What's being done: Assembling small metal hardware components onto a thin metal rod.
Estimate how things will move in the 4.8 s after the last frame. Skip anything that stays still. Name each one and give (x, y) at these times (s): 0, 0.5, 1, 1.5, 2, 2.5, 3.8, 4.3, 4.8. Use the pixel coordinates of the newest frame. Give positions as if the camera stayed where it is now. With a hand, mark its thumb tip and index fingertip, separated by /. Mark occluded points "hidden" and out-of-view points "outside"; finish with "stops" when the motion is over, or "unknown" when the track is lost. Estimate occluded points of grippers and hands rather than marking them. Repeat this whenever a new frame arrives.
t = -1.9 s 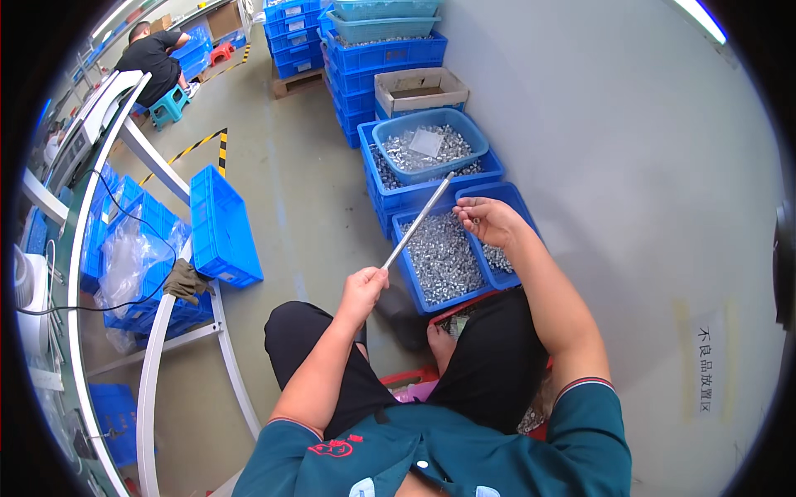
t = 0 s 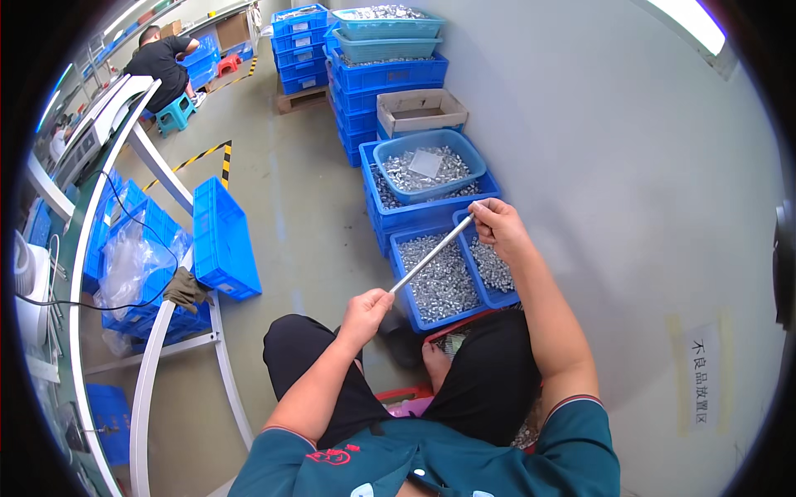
thin metal rod: (430, 255) (434, 255) (474, 264) (476, 300) (419, 247) (413, 251) (418, 254) (416, 257) (403, 247)
handful of small metal sleeves: hidden hidden hidden hidden hidden hidden (453, 280) (453, 279) (463, 265)
left hand: (391, 295)/(389, 307) (400, 293)/(399, 309) (445, 269)/(452, 291) (451, 312)/(444, 323) (394, 284)/(399, 297) (385, 287)/(394, 301) (384, 296)/(394, 313) (383, 298)/(391, 314) (374, 291)/(382, 309)
right hand: (475, 204)/(473, 211) (474, 222)/(468, 222) (461, 299)/(454, 293) (516, 271)/(511, 266) (447, 286)/(446, 284) (443, 294)/(463, 287) (461, 275)/(455, 266) (459, 271)/(453, 264) (466, 252)/(459, 248)

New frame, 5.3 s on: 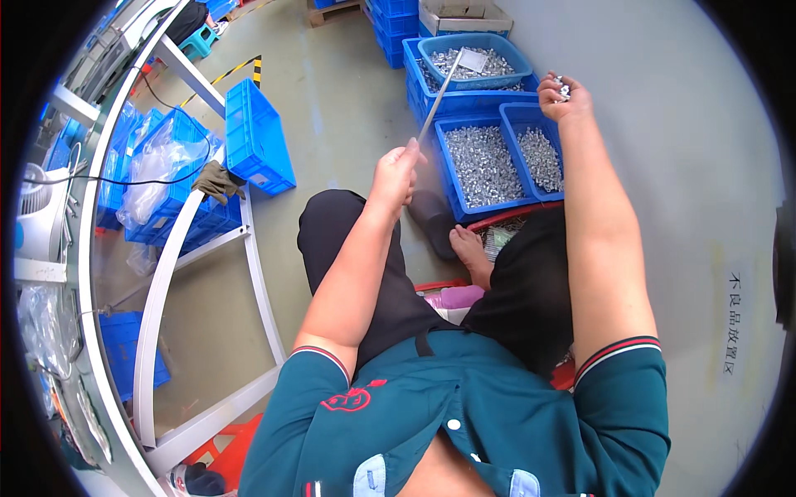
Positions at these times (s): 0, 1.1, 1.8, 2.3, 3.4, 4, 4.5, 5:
thin metal rod: (439, 99) (408, 96) (397, 88) (404, 86) (378, 110) (457, 156) (476, 159) (471, 157)
handful of small metal sleeves: (561, 89) (543, 121) (527, 120) (507, 131) (495, 149) (506, 160) (508, 160) (496, 155)
left hand: (414, 140)/(422, 162) (388, 142)/(400, 163) (378, 137)/(394, 158) (380, 137)/(398, 153) (363, 176)/(379, 189) (429, 218)/(438, 234) (450, 208)/(456, 223) (445, 204)/(451, 218)
right hand: (560, 77)/(552, 74) (541, 106)/(533, 105) (524, 107)/(515, 106) (503, 118)/(495, 118) (495, 137)/(485, 134) (509, 142)/(498, 144) (510, 143)/(498, 143) (500, 138)/(490, 141)

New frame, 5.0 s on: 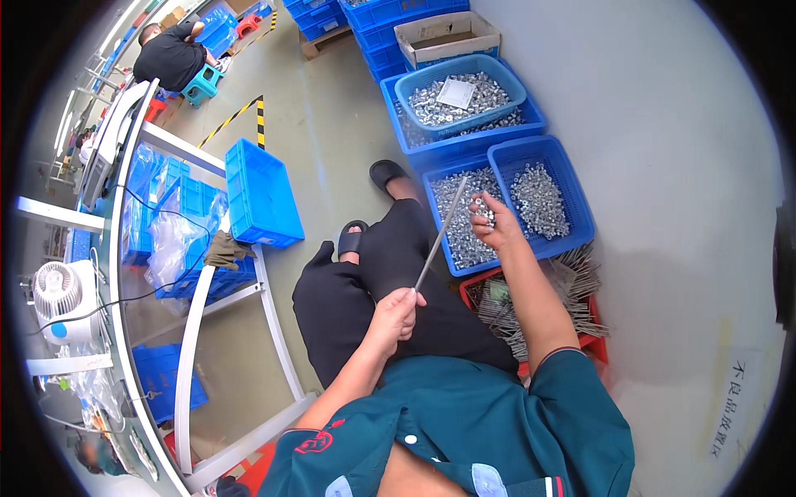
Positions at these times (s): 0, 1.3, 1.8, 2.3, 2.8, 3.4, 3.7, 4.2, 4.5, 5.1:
thin metal rod: (440, 236) (452, 219) (460, 213) (454, 204) (450, 192) (452, 197) (453, 199) (455, 203) (450, 186) (452, 209)
handful of small metal sleeves: (483, 212) (509, 180) (515, 170) (500, 177) (497, 175) (493, 176) (491, 180) (503, 169) (491, 181) (498, 175)
left hand: (412, 292)/(419, 304) (410, 272)/(413, 278) (418, 271)/(421, 279) (420, 266)/(426, 279) (416, 255)/(422, 270) unknown
right hand: (486, 193)/(476, 197) (490, 167)/(488, 168) (507, 150)/(495, 152) (486, 159)/(473, 161) (491, 153)/(475, 159) (490, 147)/(475, 156) (486, 151)/(470, 159) (492, 146)/(477, 152) (484, 165)/(468, 165) (493, 146)/(481, 153)

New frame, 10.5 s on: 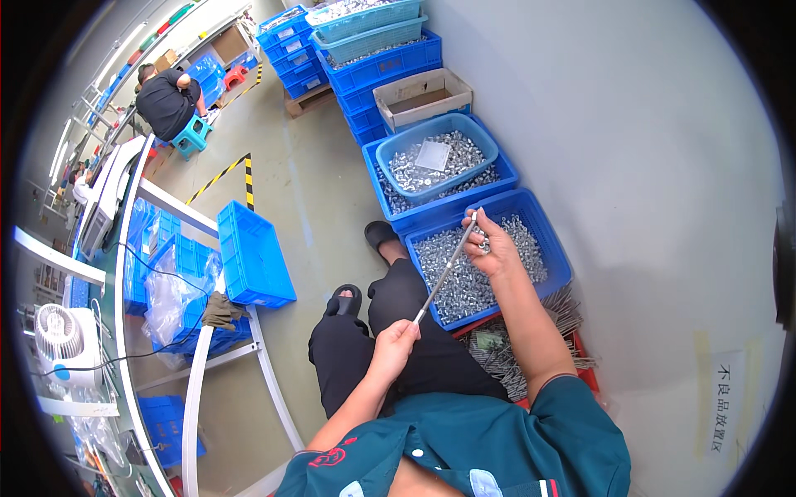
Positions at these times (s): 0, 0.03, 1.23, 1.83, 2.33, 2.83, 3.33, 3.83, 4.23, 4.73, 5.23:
thin metal rod: (445, 270) (445, 270) (426, 258) (439, 276) (438, 273) (429, 261) (437, 277) (433, 278) (423, 247) (424, 277) (438, 278)
handful of small metal sleeves: (481, 241) (481, 241) (469, 250) (474, 242) (475, 244) (473, 248) (474, 241) (470, 242) (464, 265) (475, 247) (485, 240)
left hand: (415, 325)/(419, 337) (415, 325)/(418, 338) (403, 316)/(408, 330) (408, 331)/(410, 343) (409, 325)/(413, 337) (404, 317)/(408, 330) (406, 333)/(409, 345) (406, 330)/(409, 342) (402, 308)/(409, 321) (400, 331)/(404, 343) (404, 333)/(407, 345)
right hand: (483, 210)/(471, 212) (483, 210)/(472, 213) (466, 230)/(451, 233) (476, 211)/(467, 224) (456, 233)/(459, 232) (465, 227)/(456, 234) (471, 209)/(462, 223) (454, 221)/(455, 231) (452, 250)/(445, 254) (469, 236)/(463, 225) (473, 228)/(469, 216)

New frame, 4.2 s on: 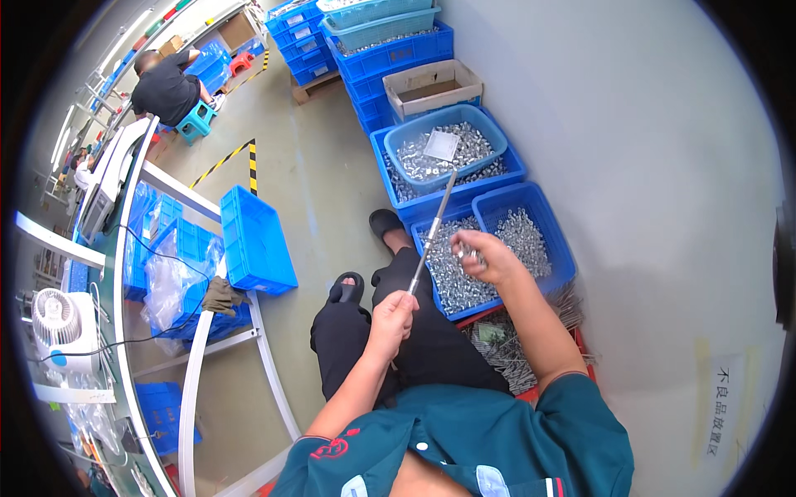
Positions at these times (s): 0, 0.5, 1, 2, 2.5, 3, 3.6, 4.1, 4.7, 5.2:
thin metal rod: (432, 235) (431, 266) (444, 267) (445, 255) (442, 256) hidden hidden (434, 264) (439, 260) (443, 256)
handful of small metal sleeves: (471, 255) (482, 237) (493, 230) (490, 222) (487, 223) (486, 226) (467, 251) (486, 240) stops
left hand: (408, 296)/(414, 309) (404, 319)/(408, 332) (409, 322)/(412, 334) (414, 312)/(417, 325) (410, 315)/(413, 328) unknown
right hand: (460, 240)/(453, 243) (477, 226)/(471, 215) (482, 218)/(477, 206) (483, 201)/(471, 194) (484, 193)/(474, 200) (472, 198)/(467, 212) (453, 240)/(447, 241) (483, 213)/(471, 222) (477, 204)/(461, 210) (475, 210)/(457, 216)

